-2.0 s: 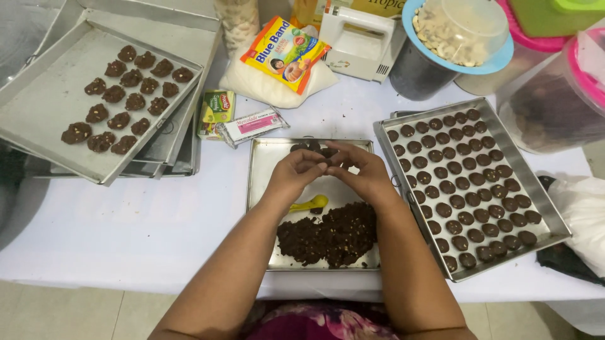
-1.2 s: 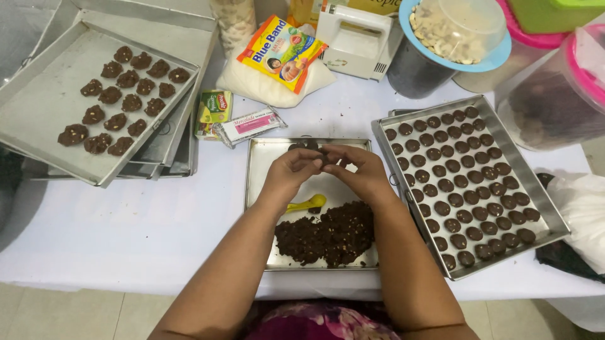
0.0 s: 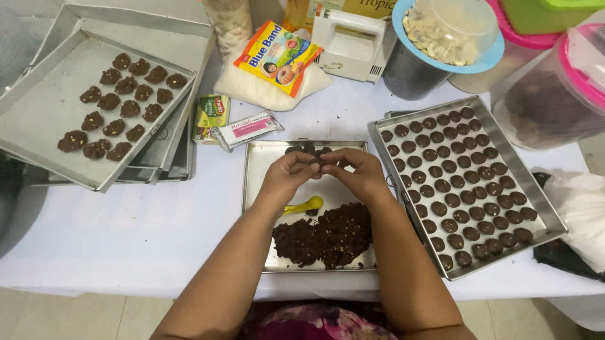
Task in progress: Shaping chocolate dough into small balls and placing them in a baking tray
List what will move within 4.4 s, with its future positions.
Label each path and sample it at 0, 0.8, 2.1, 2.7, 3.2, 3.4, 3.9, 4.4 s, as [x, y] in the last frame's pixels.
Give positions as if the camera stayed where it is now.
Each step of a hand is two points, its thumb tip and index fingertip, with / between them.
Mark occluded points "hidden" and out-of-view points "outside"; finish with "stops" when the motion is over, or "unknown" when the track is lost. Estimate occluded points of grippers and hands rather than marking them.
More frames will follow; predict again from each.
chocolate dough ball: [320, 164] [322, 166] [323, 157] [542, 197] [539, 223] [537, 222] [534, 226] [533, 228]
left hand: [320, 168]/[318, 160] [324, 169]/[320, 162] [305, 153]/[311, 149] [300, 153]/[304, 149] stops
right hand: [321, 169]/[324, 156] [323, 166]/[322, 160] [326, 165]/[329, 148] [542, 206]/[554, 189] [547, 229]/[544, 220] [545, 227]/[542, 219] [541, 229]/[540, 225] [552, 231]/[542, 240]

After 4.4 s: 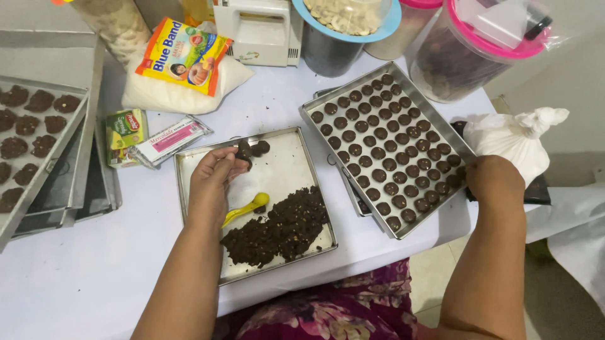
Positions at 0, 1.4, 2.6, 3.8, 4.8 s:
left hand: [232, 156]/[235, 150] [223, 155]/[226, 147] [234, 151]/[237, 145] [244, 160]/[238, 145] [240, 154]/[241, 150]
right hand: [476, 172]/[471, 181] [454, 160]/[451, 152] [254, 156]/[245, 143] [248, 167]/[242, 149] [249, 157]/[245, 140]

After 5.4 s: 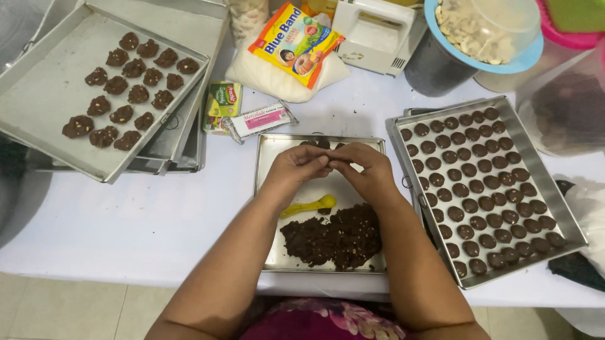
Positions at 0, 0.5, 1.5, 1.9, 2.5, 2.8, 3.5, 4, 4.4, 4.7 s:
chocolate dough ball: [330, 161] [329, 159] [329, 156] [328, 155] [332, 157] [333, 158] [371, 145] [369, 151] hidden hidden
left hand: [329, 159]/[331, 152] [329, 159]/[327, 152] [327, 158]/[328, 151] [326, 155]/[324, 147] [331, 161]/[327, 153] [333, 161]/[328, 153] [309, 146]/[313, 137] stops
right hand: [330, 162]/[328, 149] [328, 166]/[331, 148] [329, 163]/[330, 146] [331, 161]/[329, 144] [328, 169]/[332, 141] [329, 168]/[331, 142] [371, 150]/[376, 138] [373, 153]/[374, 146] [348, 166]/[342, 164] [355, 170]/[346, 167]

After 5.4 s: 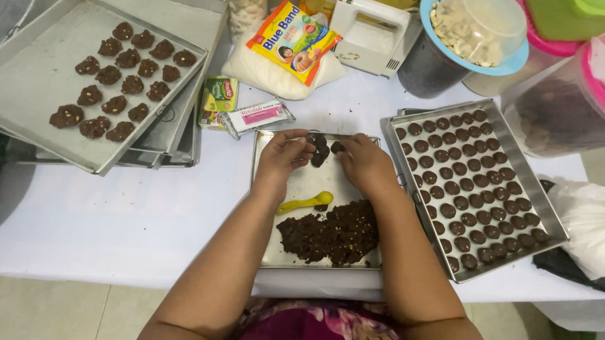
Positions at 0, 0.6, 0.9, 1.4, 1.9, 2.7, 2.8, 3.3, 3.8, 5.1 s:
chocolate dough ball: [337, 147] [336, 150] [327, 153] [330, 155] [328, 157] [329, 156] [328, 157] [329, 157] [328, 155] [345, 144]
left hand: [303, 141]/[306, 133] [310, 145]/[311, 137] [326, 162]/[326, 152] [327, 162]/[326, 153] [328, 161]/[325, 155] [328, 157]/[326, 153] [328, 159]/[326, 154] [329, 158]/[328, 155] [326, 157]/[324, 152] [302, 139]/[305, 132]
right hand: [341, 153]/[340, 143] [336, 155]/[334, 138] [331, 160]/[332, 144] [331, 165]/[333, 139] [328, 166]/[327, 148] [330, 162]/[331, 147] [329, 163]/[331, 150] [332, 158]/[331, 150] [329, 161]/[330, 147] [365, 148]/[364, 140]

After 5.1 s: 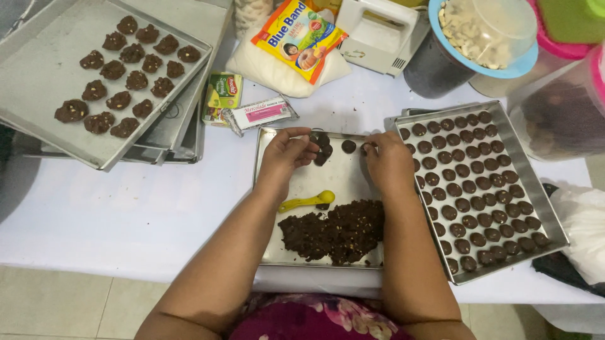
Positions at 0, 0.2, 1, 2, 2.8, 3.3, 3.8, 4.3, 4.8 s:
left hand: [306, 138]/[309, 131] [301, 137]/[305, 129] [304, 139]/[305, 131] [332, 163]/[329, 158] [335, 159]/[332, 154] [332, 157]/[329, 151] stops
right hand: [369, 148]/[367, 140] [365, 155]/[365, 146] [338, 159]/[333, 144] [334, 160]/[333, 153] [330, 164]/[329, 149] [331, 162]/[330, 147] [331, 161]/[331, 145] [328, 163]/[330, 143] [334, 159]/[330, 145]

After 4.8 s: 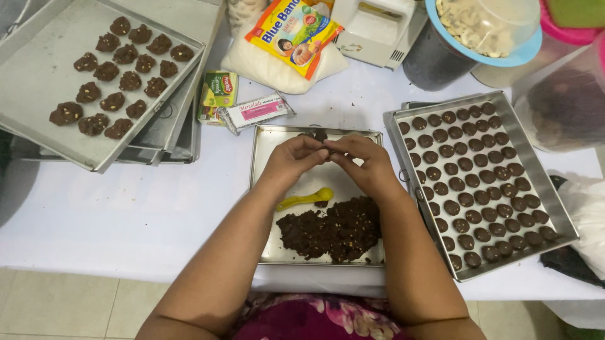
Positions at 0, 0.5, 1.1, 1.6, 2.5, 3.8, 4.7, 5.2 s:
chocolate dough ball: [329, 152] [329, 152] [351, 134] [366, 155] hidden hidden [367, 160] hidden
chocolate dough ball: [317, 155] [317, 155] [317, 155] [317, 155] [317, 155] [342, 143] [363, 129] [347, 156]
left hand: [331, 153]/[327, 146] [328, 153]/[327, 148] [324, 146]/[323, 138] [308, 137]/[309, 129] [296, 135]/[297, 125] stops
right hand: [330, 155]/[326, 141] [327, 161]/[329, 134] [348, 141]/[354, 126] [372, 160]/[370, 150] [338, 153]/[332, 149] [344, 144]/[342, 133] [362, 131]/[365, 119] [348, 157]/[348, 147]

